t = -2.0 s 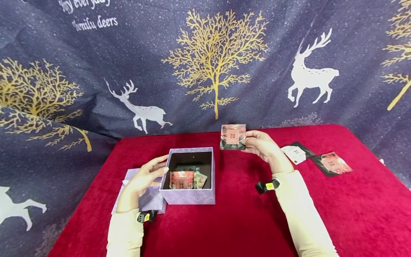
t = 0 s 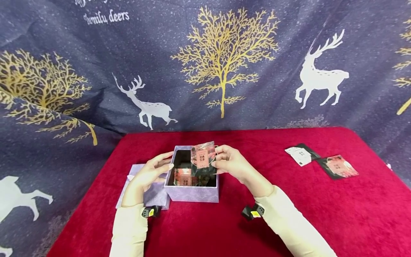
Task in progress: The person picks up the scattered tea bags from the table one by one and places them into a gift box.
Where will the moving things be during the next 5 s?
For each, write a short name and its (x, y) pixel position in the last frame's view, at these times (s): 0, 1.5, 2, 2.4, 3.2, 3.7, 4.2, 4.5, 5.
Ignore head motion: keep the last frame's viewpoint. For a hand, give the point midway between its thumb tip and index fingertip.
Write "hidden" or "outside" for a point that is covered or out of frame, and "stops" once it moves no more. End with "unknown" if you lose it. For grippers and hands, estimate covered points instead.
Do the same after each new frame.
red and black tea bag: (204, 158) (196, 176) (199, 178) stops
right hand: (212, 160) (201, 169) (209, 161) (224, 148) (250, 134) (267, 129) (283, 130) (286, 133) (295, 138)

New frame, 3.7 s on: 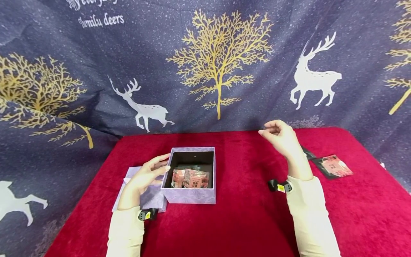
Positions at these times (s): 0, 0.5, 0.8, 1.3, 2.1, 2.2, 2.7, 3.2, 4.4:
white and black tea bag: (308, 153) (308, 153) (308, 153) (308, 153) (298, 155) (298, 155) (297, 154) (297, 153) (294, 154)
right hand: (263, 129) (278, 131) (282, 133) (290, 138) (299, 148) (299, 149) (299, 153) (303, 153) (298, 150)

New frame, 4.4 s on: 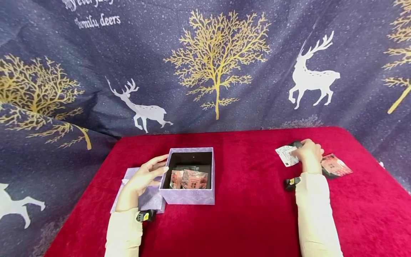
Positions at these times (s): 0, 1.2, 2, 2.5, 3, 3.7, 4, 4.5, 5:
white and black tea bag: (290, 154) (283, 152) (268, 148) (264, 146) (258, 143) (250, 140) (246, 137) (233, 138) (216, 150)
right hand: (297, 150) (292, 144) (277, 143) (272, 142) (268, 139) (260, 137) (258, 134) (247, 135) (228, 145)

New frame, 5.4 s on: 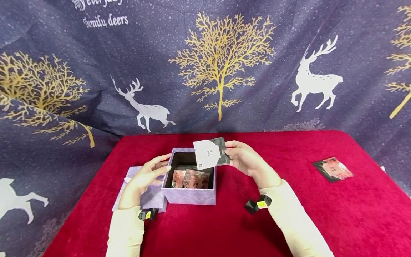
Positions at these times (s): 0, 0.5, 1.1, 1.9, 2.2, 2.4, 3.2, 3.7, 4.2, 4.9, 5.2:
white and black tea bag: (211, 153) (204, 158) (198, 162) (191, 169) (191, 171) (188, 177) stops
right hand: (223, 151) (216, 156) (210, 158) (202, 159) (201, 159) (199, 161) (209, 158) (222, 158) (241, 158) (271, 162) (288, 161)

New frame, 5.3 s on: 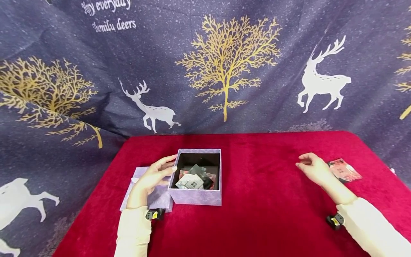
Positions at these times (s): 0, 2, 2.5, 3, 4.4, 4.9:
red and black tea bag: (344, 171) hidden hidden (301, 171) (254, 164) (233, 152)

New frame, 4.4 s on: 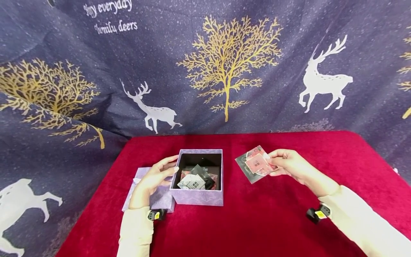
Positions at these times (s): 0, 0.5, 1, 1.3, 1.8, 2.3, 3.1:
red and black tea bag: (255, 164) (234, 153) (216, 152) (209, 155) (198, 164) (195, 180) (195, 180)
right hand: (266, 162) (246, 148) (226, 143) (217, 145) (203, 152) (208, 152) (227, 147)

